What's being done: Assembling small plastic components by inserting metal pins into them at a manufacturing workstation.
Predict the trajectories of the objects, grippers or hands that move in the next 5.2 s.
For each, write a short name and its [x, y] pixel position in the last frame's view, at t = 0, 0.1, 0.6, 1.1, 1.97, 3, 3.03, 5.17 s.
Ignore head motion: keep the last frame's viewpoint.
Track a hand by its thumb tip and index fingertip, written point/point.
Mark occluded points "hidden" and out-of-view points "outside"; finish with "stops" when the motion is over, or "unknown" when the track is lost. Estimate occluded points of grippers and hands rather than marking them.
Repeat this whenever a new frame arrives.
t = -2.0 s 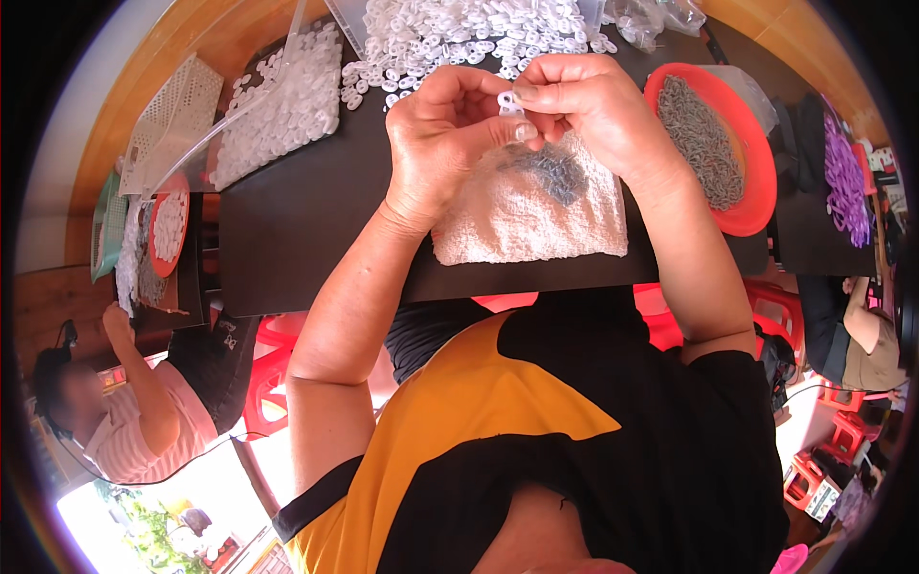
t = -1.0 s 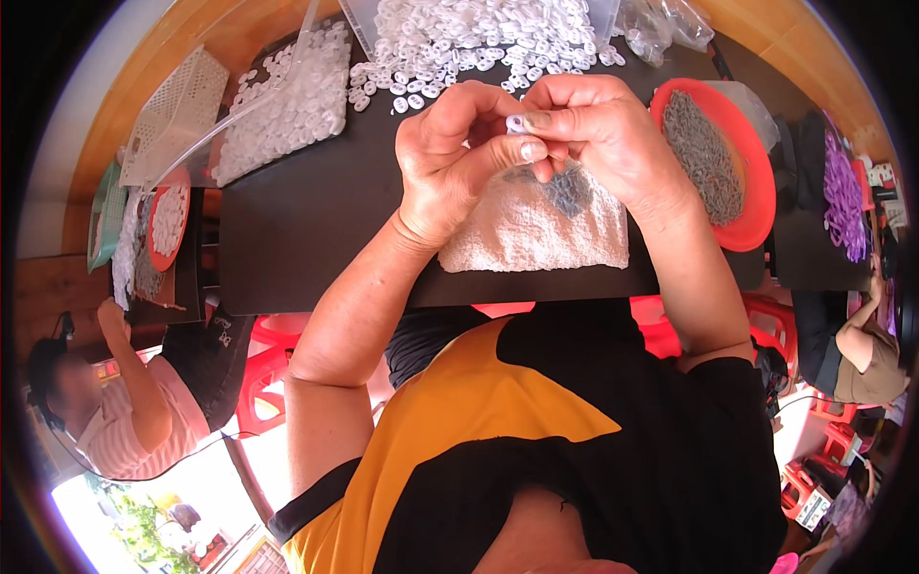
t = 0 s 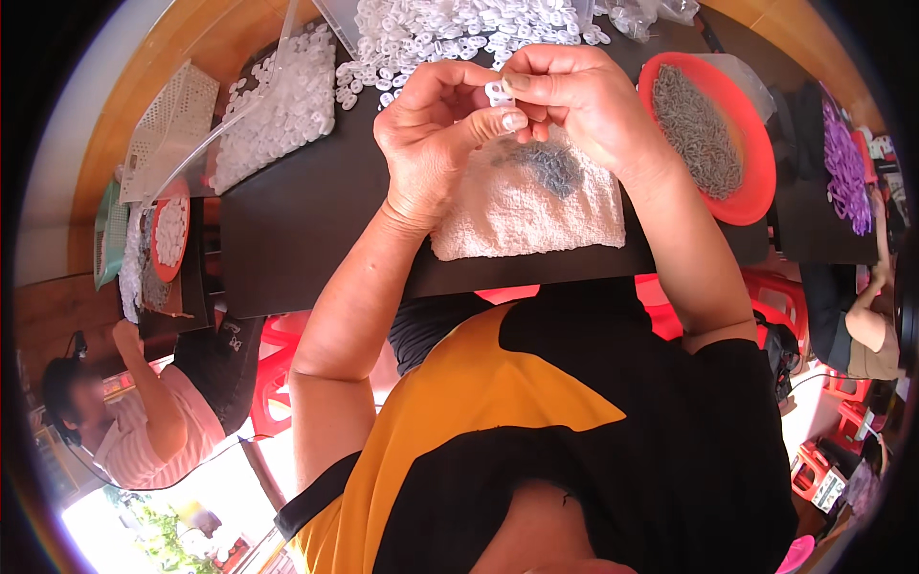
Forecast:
small white plastic buckle: [498, 93] [498, 96] [493, 101] [498, 73] [511, 82] [510, 79] [510, 80] hidden
small metal spring pin: hidden hidden hidden hidden [480, 81] [497, 80] [499, 80] hidden
left hand: [512, 108]/[494, 79] [510, 111]/[492, 81] [512, 116]/[493, 95] [487, 88]/[485, 77] [466, 82]/[474, 88] [494, 84]/[497, 95] [495, 84]/[498, 95] [440, 76]/[448, 89]
right hand: [514, 77]/[504, 97] [513, 79]/[505, 99] [505, 86]/[499, 109] [509, 70]/[504, 79] [517, 78]/[516, 81] [515, 73]/[516, 70] [515, 73]/[515, 70] unknown

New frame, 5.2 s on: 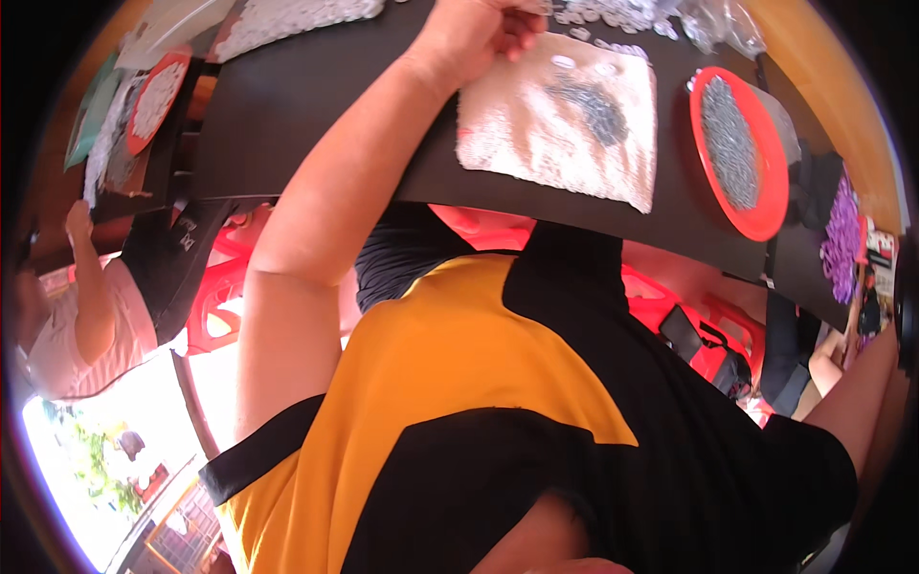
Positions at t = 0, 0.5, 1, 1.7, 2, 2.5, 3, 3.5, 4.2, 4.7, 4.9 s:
small white plastic buckle: hidden hidden hidden [638, 50] [649, 52] [636, 77] [622, 78] [611, 23] [579, 10] [592, 29] [591, 27]
small metal spring pin: hidden hidden hidden [560, 22] [562, 26] [565, 33] [568, 39] [574, 23] [567, 13] hidden hidden
left hand: outside/[524, 14] [539, 4]/[540, 17] [548, 0]/[548, 9] [551, 14]/[546, 21] [553, 20]/[549, 23] [562, 47]/[557, 47] [566, 42]/[568, 37] [563, 19]/[563, 15] [561, 14]/[556, 8] [584, 41]/[588, 16] [586, 50]/[589, 19]

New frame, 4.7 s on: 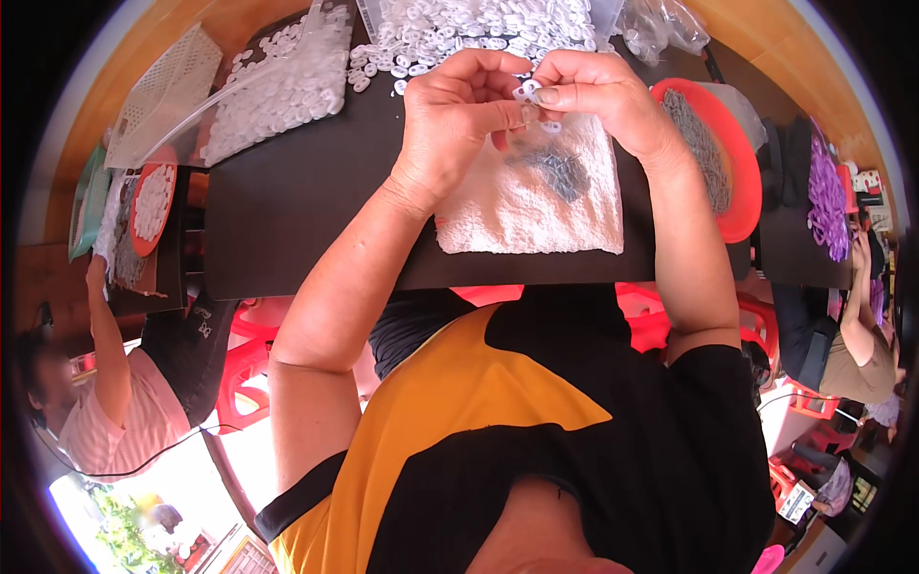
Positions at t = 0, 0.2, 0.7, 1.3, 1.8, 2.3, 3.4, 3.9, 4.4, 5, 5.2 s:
small white plastic buckle: [528, 90] [527, 90] [525, 91] [531, 105] [526, 109] [524, 90] hidden hidden hidden hidden hidden
left hand: [525, 103]/[524, 75] [528, 111]/[526, 78] [533, 111]/[524, 80] [553, 132]/[527, 96] [548, 126]/[530, 104] [540, 110]/[525, 87] [467, 98]/[461, 90] [477, 78]/[469, 72] [475, 110]/[466, 100] [508, 116]/[509, 111] [521, 101]/[522, 102]
right hand: [545, 95]/[542, 100] [543, 89]/[540, 96] [538, 84]/[532, 99] [541, 93]/[531, 114] [542, 96]/[529, 119] [539, 79]/[525, 101] [516, 156]/[520, 150] [523, 139]/[534, 133] [526, 172]/[528, 172] [533, 105]/[539, 102] [540, 98]/[543, 91]

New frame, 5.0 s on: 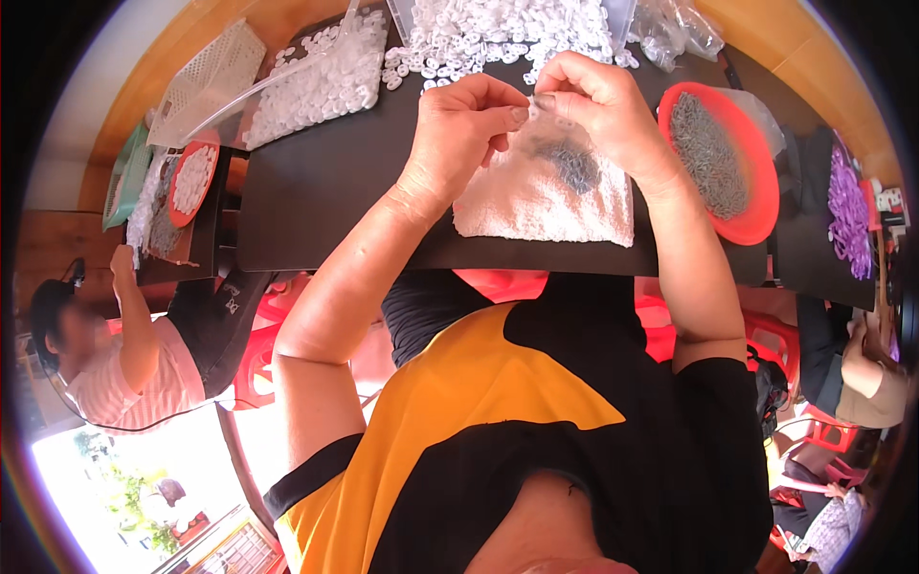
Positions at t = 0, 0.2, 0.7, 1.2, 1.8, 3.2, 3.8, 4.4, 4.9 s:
small white plastic buckle: hidden hidden [536, 118] [526, 109] [524, 92] [526, 91] [526, 92] [520, 108] [524, 112]
left hand: [522, 113]/[524, 108] [534, 99]/[536, 100] [539, 106]/[541, 111] [527, 97]/[535, 102] [518, 80]/[523, 76] [522, 93]/[526, 93] [519, 89]/[523, 94] stops
right hand: [546, 103]/[551, 100] [552, 97]/[555, 90] [560, 106]/[545, 89] [551, 100]/[550, 90] [542, 89]/[541, 84] [537, 91]/[541, 91] [543, 90]/[535, 86] [539, 97]/[531, 92] [553, 92]/[537, 82]

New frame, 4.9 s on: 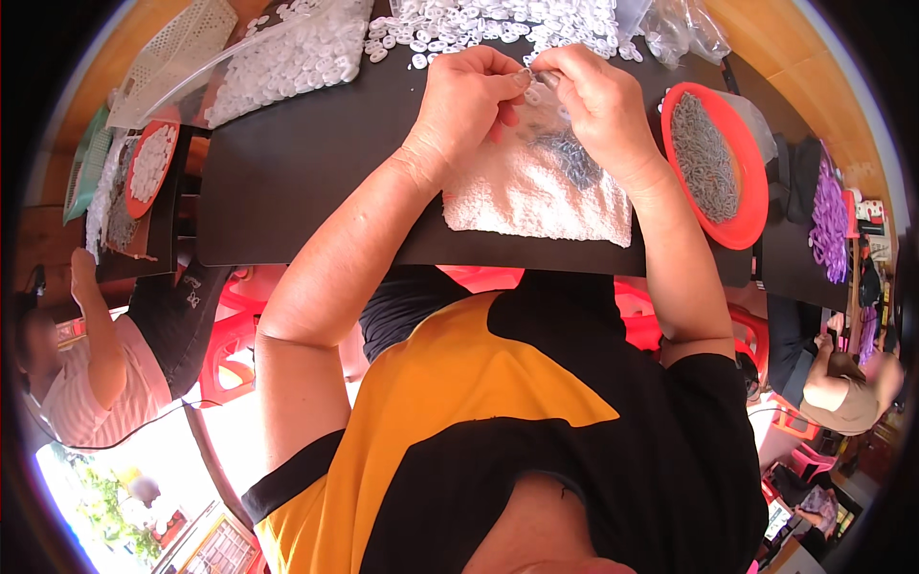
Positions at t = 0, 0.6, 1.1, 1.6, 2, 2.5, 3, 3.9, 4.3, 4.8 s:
small white plastic buckle: [536, 95] [536, 95] [536, 95] [536, 95] [536, 95] hidden hidden hidden [535, 99] [563, 61]
small metal spring pin: [528, 73] [532, 78] [523, 83] [521, 85] [509, 67] [515, 71] [510, 62] [500, 58] [509, 61] [531, 68]
left hand: [529, 76]/[522, 84] [531, 81]/[527, 90] [522, 82]/[519, 91] [520, 81]/[517, 89] [506, 67]/[509, 75] [510, 71]/[513, 78] [504, 63]/[509, 72] [494, 57]/[499, 68] [501, 62]/[503, 71] [528, 70]/[525, 76]
right hand: [560, 78]/[546, 65] [560, 86]/[546, 75] [550, 89]/[537, 81] [547, 87]/[535, 79] [556, 81]/[538, 76] [554, 100]/[556, 93] [562, 95]/[554, 90] [543, 92]/[549, 87] [541, 102]/[540, 95] [569, 60]/[552, 50]

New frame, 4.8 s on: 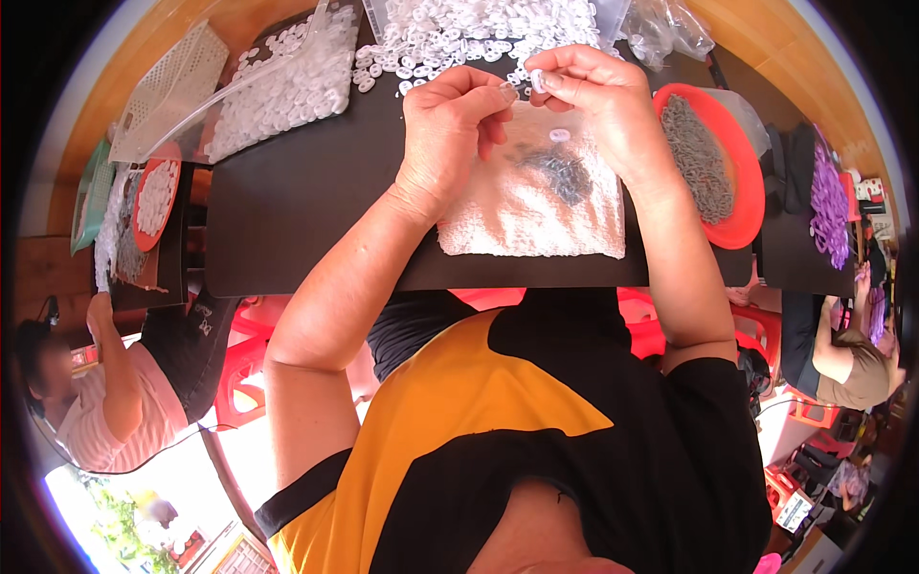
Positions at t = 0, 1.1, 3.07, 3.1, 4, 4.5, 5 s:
small white plastic buckle: [538, 80] [526, 92] [523, 95] [523, 94] [529, 100] [533, 102] [522, 86]
left hand: [509, 91]/[507, 97] [522, 107]/[514, 84] [526, 110]/[525, 84] [524, 110]/[525, 83] [533, 118]/[525, 89] [543, 126]/[532, 91] [516, 95]/[514, 98]
right hand: [548, 76]/[531, 68] [538, 86]/[527, 86] [532, 90]/[534, 107] [533, 88]/[535, 104] [540, 91]/[537, 109] [543, 90]/[536, 113] [531, 86]/[534, 92]

